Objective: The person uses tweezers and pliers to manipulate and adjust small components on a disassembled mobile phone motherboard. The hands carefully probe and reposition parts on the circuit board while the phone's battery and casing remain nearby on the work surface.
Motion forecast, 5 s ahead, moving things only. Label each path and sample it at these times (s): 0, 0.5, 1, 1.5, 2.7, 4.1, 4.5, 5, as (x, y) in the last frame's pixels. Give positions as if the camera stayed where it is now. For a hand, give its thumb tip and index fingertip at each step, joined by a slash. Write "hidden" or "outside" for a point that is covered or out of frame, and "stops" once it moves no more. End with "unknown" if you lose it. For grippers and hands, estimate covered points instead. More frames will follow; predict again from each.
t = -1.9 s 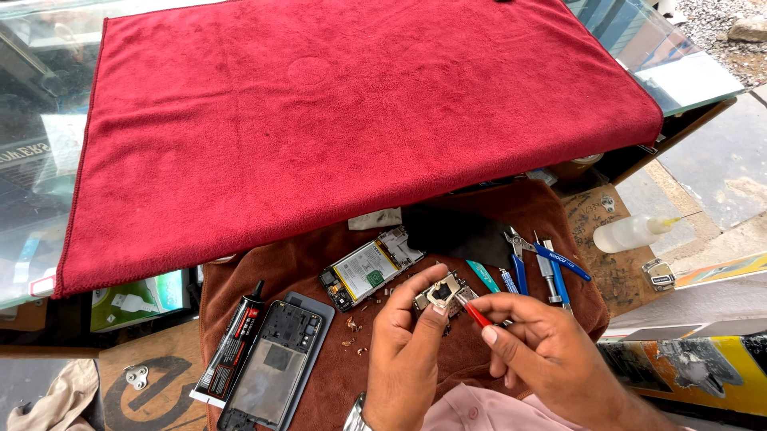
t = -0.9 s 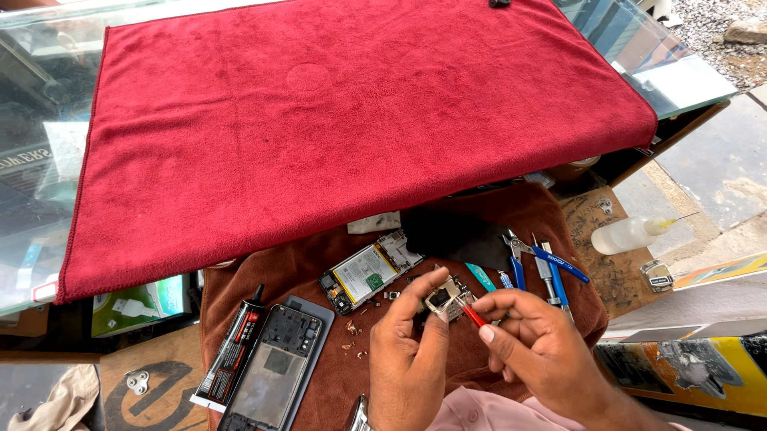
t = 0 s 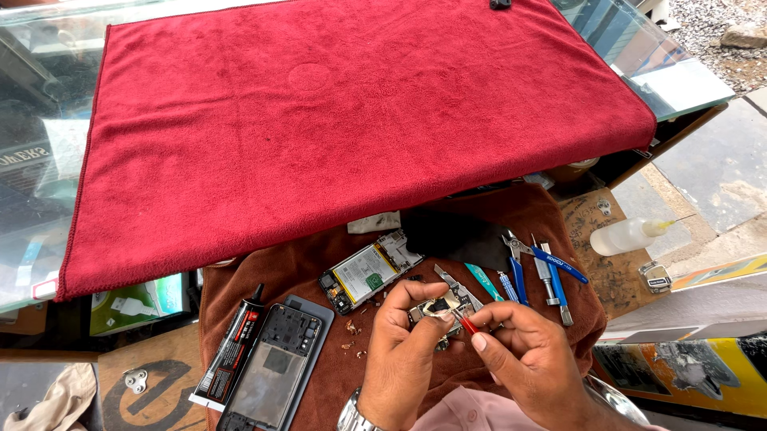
red tweezers: (467, 324) (467, 317) (462, 320) (473, 319) (477, 312) (474, 314) (481, 316) (474, 317)
left hand: (446, 311)/(448, 291) (448, 318)/(441, 295) (450, 318)/(435, 300) (463, 316)/(443, 302) (457, 312)/(449, 294) (457, 317)/(454, 296) (455, 320)/(445, 286) (445, 304)/(453, 303)
right hand: (480, 339)/(469, 321) (478, 329)/(464, 315) (470, 337)/(464, 316) (475, 329)/(470, 311) stops

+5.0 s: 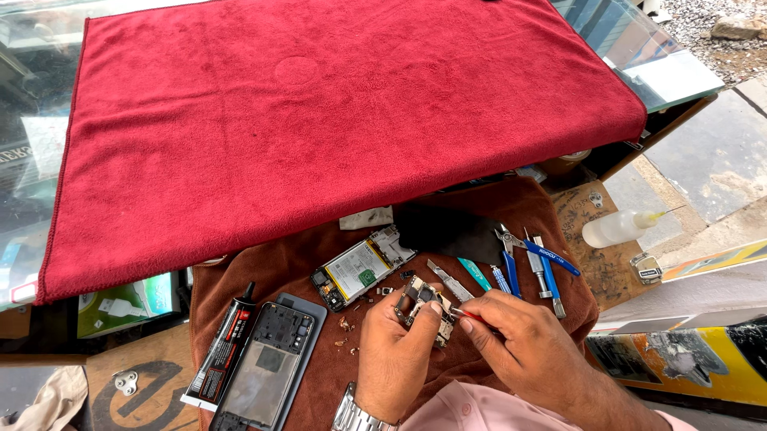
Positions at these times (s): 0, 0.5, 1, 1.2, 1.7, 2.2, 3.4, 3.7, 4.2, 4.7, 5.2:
phone motherboard: (427, 308) (424, 311) (426, 309) (429, 308) (419, 307) (443, 317) (348, 289) (381, 309) (272, 271) (337, 290) (326, 301)
red tweezers: (465, 315) (463, 309) (462, 311) (460, 308) (496, 272) (495, 302) (465, 306) (448, 326) (397, 287) hidden hidden
small yellow frame piece: hidden hidden hidden hidden (429, 288) (458, 291) (437, 315) (423, 342) (336, 310) hidden hidden
left hand: (436, 302)/(445, 301) (431, 300)/(441, 295) (435, 305)/(441, 294) (439, 306)/(443, 294) (426, 301)/(433, 300) (454, 314)/(457, 326) (348, 283)/(348, 274) (382, 299)/(379, 285) (277, 268)/(280, 238) (288, 269)/(333, 264) (266, 280)/(332, 276)
right hand: (466, 323)/(462, 316) (463, 321)/(456, 323) (461, 321)/(453, 320) (461, 317)/(451, 314) (501, 282)/(486, 281) (479, 304)/(472, 303) (449, 315)/(447, 311) (432, 337)/(422, 326) (388, 307)/(389, 302) (353, 278)/(353, 277) (354, 289)/(363, 279)

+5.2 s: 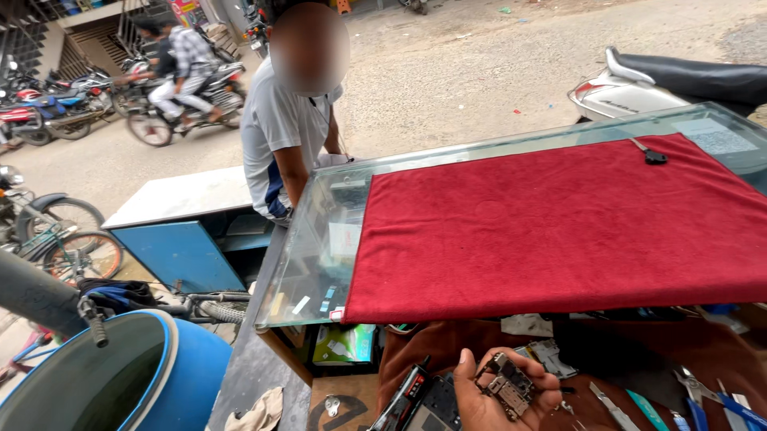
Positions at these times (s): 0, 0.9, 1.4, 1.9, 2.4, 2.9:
phone motherboard: (507, 383) (513, 385) (529, 365) (513, 382) (514, 379) (530, 395)
red tweezers: hidden hidden hidden hidden (581, 419) (602, 414)
left hand: (459, 352)/(514, 362) (473, 354)/(514, 358) (524, 366)/(512, 354) (523, 382)/(521, 356) (483, 349)/(519, 344) (486, 355)/(534, 358)
right hand: (522, 389)/(536, 378) (536, 371)/(528, 367) (538, 364)/(528, 359) (511, 381)/(499, 384) outside (610, 424)/(593, 420)

